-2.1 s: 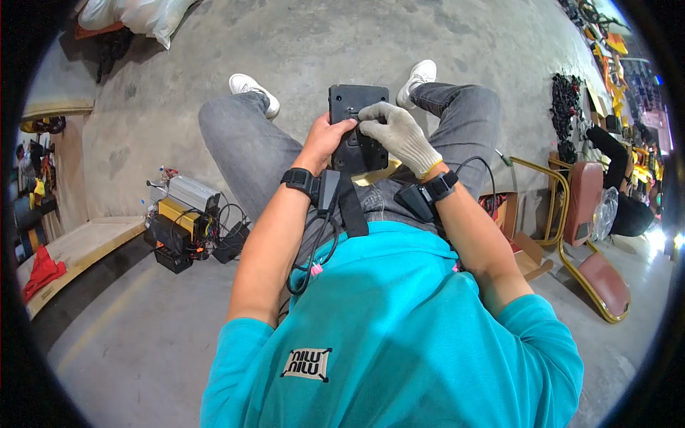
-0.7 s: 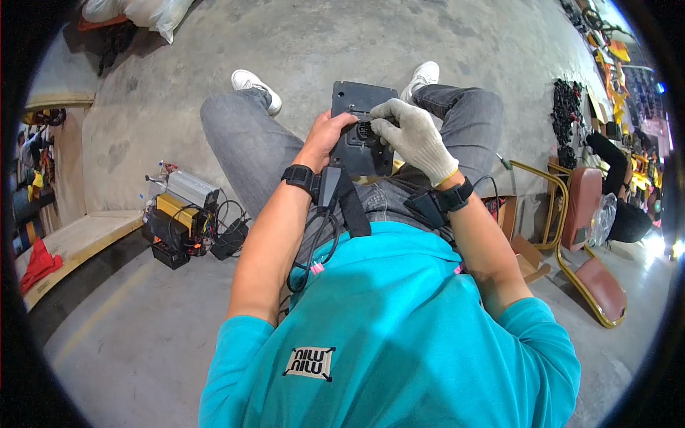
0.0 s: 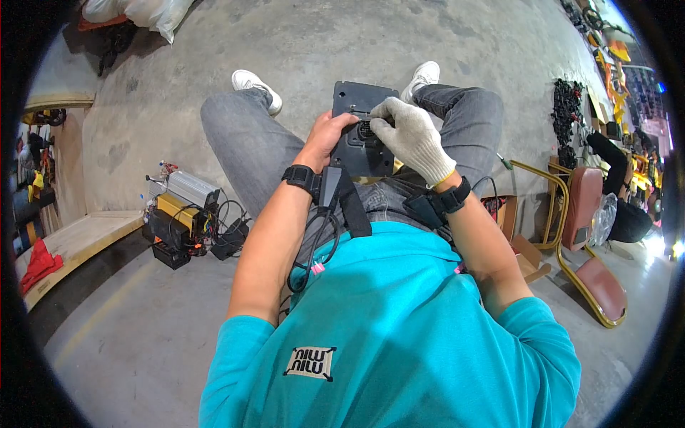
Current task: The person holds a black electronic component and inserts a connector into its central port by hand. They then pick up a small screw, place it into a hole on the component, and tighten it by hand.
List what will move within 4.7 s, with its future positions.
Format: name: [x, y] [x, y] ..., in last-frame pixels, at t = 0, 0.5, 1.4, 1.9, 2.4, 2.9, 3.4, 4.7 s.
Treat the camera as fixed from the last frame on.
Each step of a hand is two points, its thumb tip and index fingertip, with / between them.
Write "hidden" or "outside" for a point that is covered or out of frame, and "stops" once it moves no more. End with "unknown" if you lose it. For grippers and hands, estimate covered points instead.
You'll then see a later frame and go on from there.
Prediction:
left hand: [353, 116]/[357, 117] [357, 117]/[358, 117] [357, 118]/[359, 118] [357, 118]/[359, 117] [359, 118]/[361, 117] [359, 119]/[361, 117] [362, 123]/[360, 119] [359, 129]/[360, 118]

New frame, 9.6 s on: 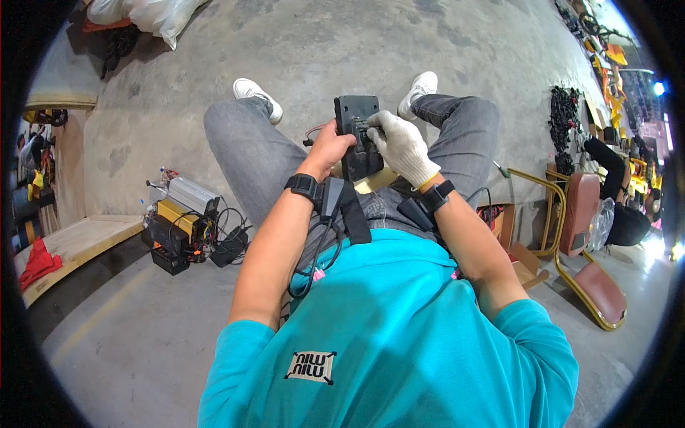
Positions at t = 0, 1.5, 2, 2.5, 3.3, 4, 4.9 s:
black panel with round socket: [359, 136] [359, 137] [359, 138] [337, 118] [305, 86] [308, 95] [311, 78]
left hand: [354, 140]/[356, 125] [355, 140]/[356, 126] [355, 140]/[357, 125] [330, 119]/[329, 111] [302, 106]/[301, 105] [308, 115]/[300, 117] [315, 104]/[308, 100]
right hand: [371, 132]/[375, 123] [371, 133]/[375, 123] [367, 128]/[377, 128] [393, 98]/[387, 93] [350, 89]/[352, 92] [336, 98]/[335, 96] [349, 71]/[353, 73]

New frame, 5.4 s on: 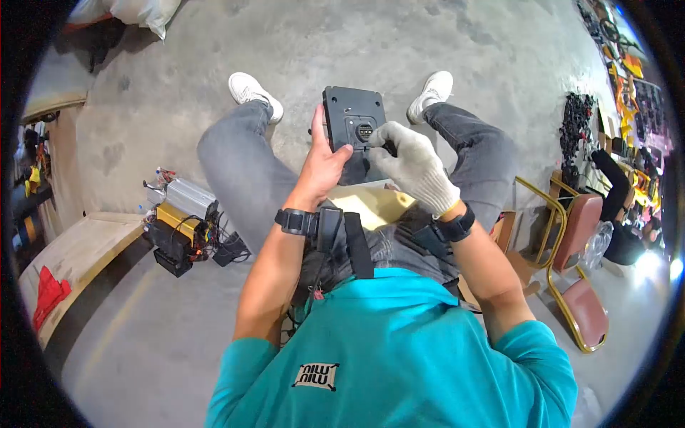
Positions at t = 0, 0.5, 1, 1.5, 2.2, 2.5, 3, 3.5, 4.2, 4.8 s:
black panel with round socket: [355, 134] [383, 171] [377, 179] [377, 179] [377, 179] [377, 179] [377, 179] [382, 184] [384, 182] [379, 178]
small metal hex key: [364, 149] hidden hidden hidden hidden hidden hidden hidden [386, 154] [384, 155]
left hand: [350, 146]/[322, 107] [377, 181]/[379, 171] [380, 184]/[378, 176] [379, 182]/[376, 175] [375, 176]/[375, 173] [374, 173]/[374, 171] [374, 171]/[374, 170] [373, 174]/[376, 148] [371, 176]/[375, 156] [369, 175]/[372, 152]
right hand: [378, 151]/[381, 144] [393, 190]/[391, 178] [392, 189]/[388, 186] [388, 187]/[382, 190] [386, 182]/[382, 182] [386, 187]/[386, 175] [385, 185]/[387, 177] [392, 182]/[395, 174] [384, 183]/[384, 176] [382, 183]/[380, 179]

